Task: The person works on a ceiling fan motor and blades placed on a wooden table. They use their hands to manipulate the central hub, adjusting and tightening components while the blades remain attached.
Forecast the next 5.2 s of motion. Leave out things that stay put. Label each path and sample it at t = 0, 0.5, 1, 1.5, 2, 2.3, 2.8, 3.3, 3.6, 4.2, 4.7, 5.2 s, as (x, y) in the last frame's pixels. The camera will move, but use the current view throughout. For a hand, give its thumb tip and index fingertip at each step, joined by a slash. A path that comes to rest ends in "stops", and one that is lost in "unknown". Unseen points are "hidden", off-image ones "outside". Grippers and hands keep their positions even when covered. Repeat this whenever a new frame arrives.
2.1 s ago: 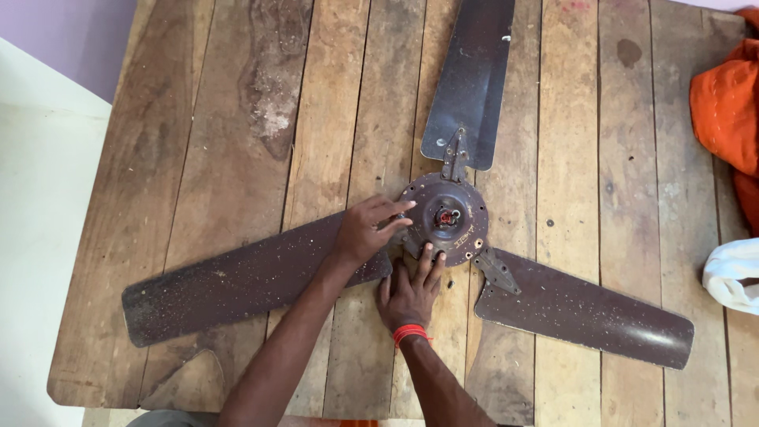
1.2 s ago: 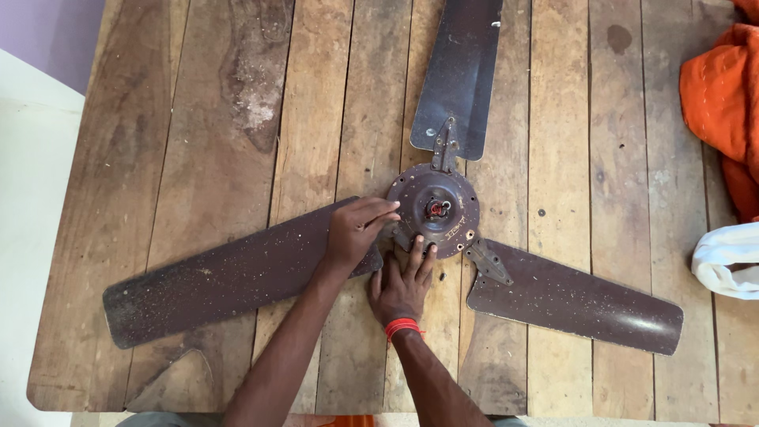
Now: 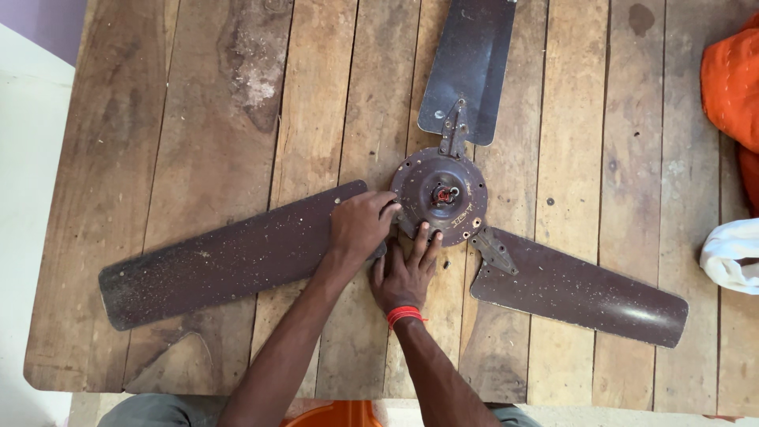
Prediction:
speckled brown fan blade: (235, 256) (235, 256) (235, 256) (235, 256) (237, 255) (228, 255) (222, 257) stops
small metal hand tool: hidden hidden (392, 188) hidden hidden hidden hidden (381, 213) (391, 233) (396, 250) (422, 267) (425, 268)
left hand: (398, 205)/(393, 195) (381, 189)/(389, 171) (391, 190)/(395, 178) (386, 187)/(387, 176) (390, 227)/(377, 207) (380, 223)/(372, 197) (372, 223)/(361, 194) (387, 217)/(383, 204) (398, 233)/(399, 222) (380, 242)/(382, 220) (412, 247)/(392, 209) (423, 237)/(399, 191)
right hand: (382, 258)/(393, 234) (382, 258)/(392, 238) (382, 259)/(391, 239) (383, 258)/(392, 238) (384, 257)/(392, 237) (384, 256)/(393, 241) (385, 255)/(395, 242) (385, 255)/(397, 239) (381, 262)/(403, 233) (394, 249)/(396, 249) (412, 259)/(405, 255) (418, 258)/(416, 246)

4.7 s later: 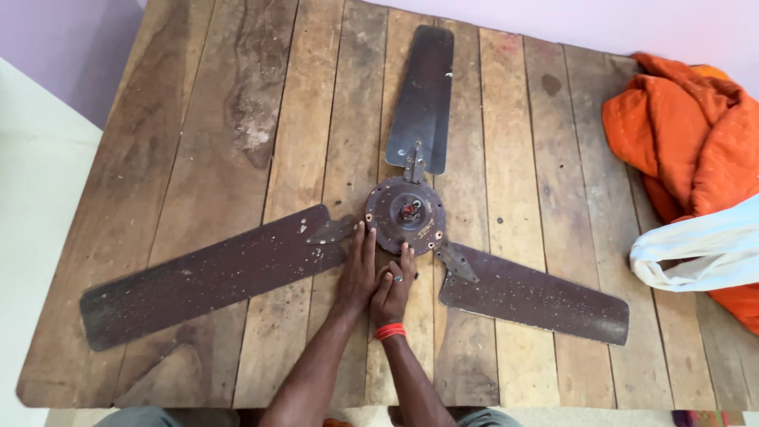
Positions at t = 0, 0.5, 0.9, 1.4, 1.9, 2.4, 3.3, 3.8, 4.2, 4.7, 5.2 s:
small metal hand tool: (397, 279) (400, 277) (403, 279) (426, 255) (452, 236) (437, 224) (434, 217) (429, 216) (428, 217) (424, 216) (422, 220)
left hand: (389, 263)/(370, 229) (398, 256)/(376, 214) (395, 255)/(379, 215) (414, 264)/(377, 213) (415, 265)/(379, 211) (415, 264)/(380, 212) (414, 263)/(380, 211) (415, 260)/(380, 210) (414, 262)/(379, 210) (416, 262)/(380, 210) (419, 266)/(381, 212)
right hand: (389, 270)/(382, 270) (393, 268)/(392, 259) (393, 270)/(390, 263) (438, 245)/(418, 249) (437, 230)/(432, 226) (431, 223)/(430, 217) (429, 216)/(438, 207) (425, 216)/(436, 212) (427, 217)/(438, 206) (433, 212)/(433, 210) (430, 223)/(430, 227)

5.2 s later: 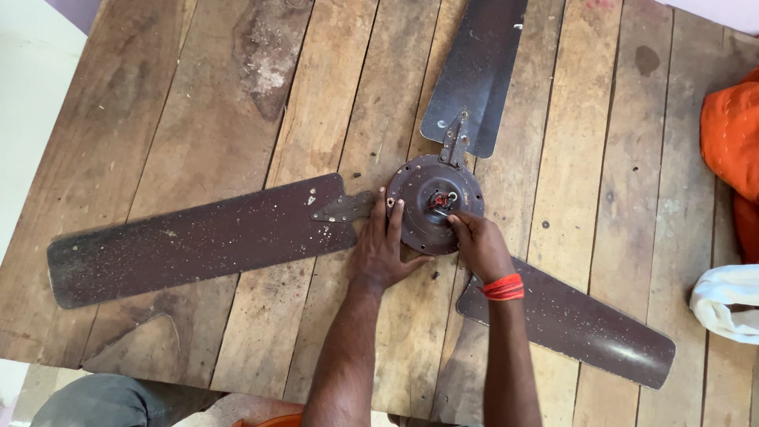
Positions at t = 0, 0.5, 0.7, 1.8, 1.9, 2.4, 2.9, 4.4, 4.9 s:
right hand: (452, 219)/(452, 222) (459, 207)/(459, 206) (451, 220)/(450, 215) (439, 223)/(447, 222) (439, 219)/(443, 215) (433, 210)/(440, 213) (432, 208)/(437, 216) (433, 206)/(441, 218) (440, 211)/(442, 225)

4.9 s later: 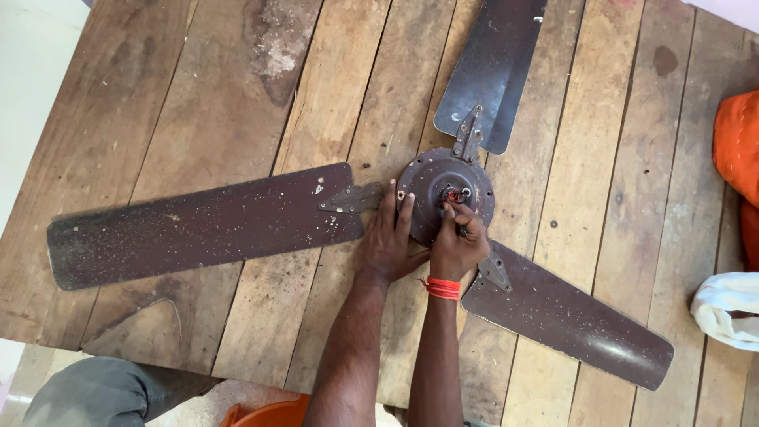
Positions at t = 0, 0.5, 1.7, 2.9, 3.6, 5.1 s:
small metal hand tool: (454, 215) (452, 216) (453, 213) (462, 222) (393, 186) (461, 209)
left hand: (436, 254)/(408, 193) (434, 253)/(409, 191) (433, 252)/(410, 193) (438, 254)/(409, 194) (419, 246)/(400, 194) (439, 263)/(408, 196)
right hand: (449, 206)/(451, 220) (442, 205)/(448, 220) (443, 202)/(448, 223) (458, 210)/(455, 221) (382, 178)/(390, 175) (442, 209)/(469, 197)

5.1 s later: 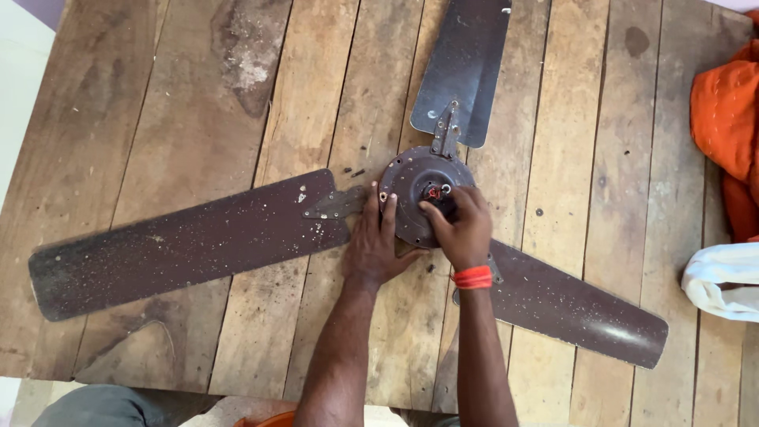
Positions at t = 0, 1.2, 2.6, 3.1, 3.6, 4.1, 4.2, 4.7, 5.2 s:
small metal hand tool: (442, 203) (491, 192) (476, 199) (472, 197) (473, 200) (470, 201) (470, 202) (470, 201) (464, 200)
right hand: (424, 204)/(449, 190) (485, 186)/(479, 190) (468, 199)/(482, 186) (467, 196)/(477, 187) (467, 194)/(481, 188) (470, 193)/(477, 191) stops

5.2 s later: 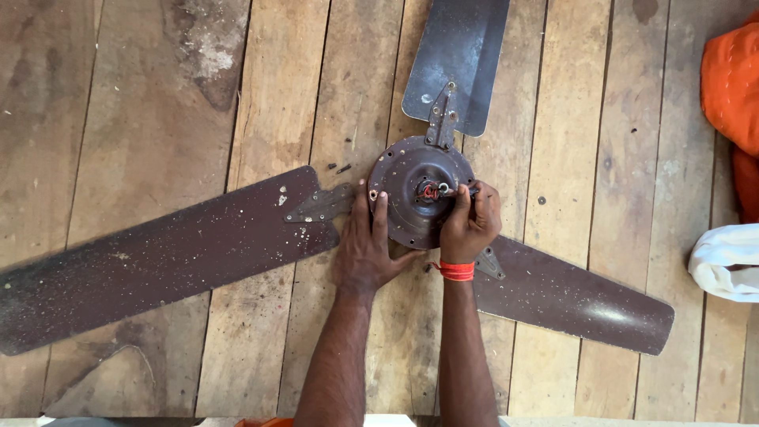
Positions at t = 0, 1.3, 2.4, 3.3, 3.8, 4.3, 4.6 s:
left hand: (426, 262)/(379, 191) (429, 258)/(383, 193) (429, 262)/(385, 193) (431, 261)/(385, 195) (426, 250)/(385, 188) (420, 243)/(385, 186) (419, 247)/(386, 185)
right hand: (465, 187)/(468, 183) (466, 203)/(468, 200) (458, 197)/(459, 202) (476, 179)/(475, 178) (464, 155)/(461, 144) (451, 158)/(451, 149) (450, 154)/(450, 150)

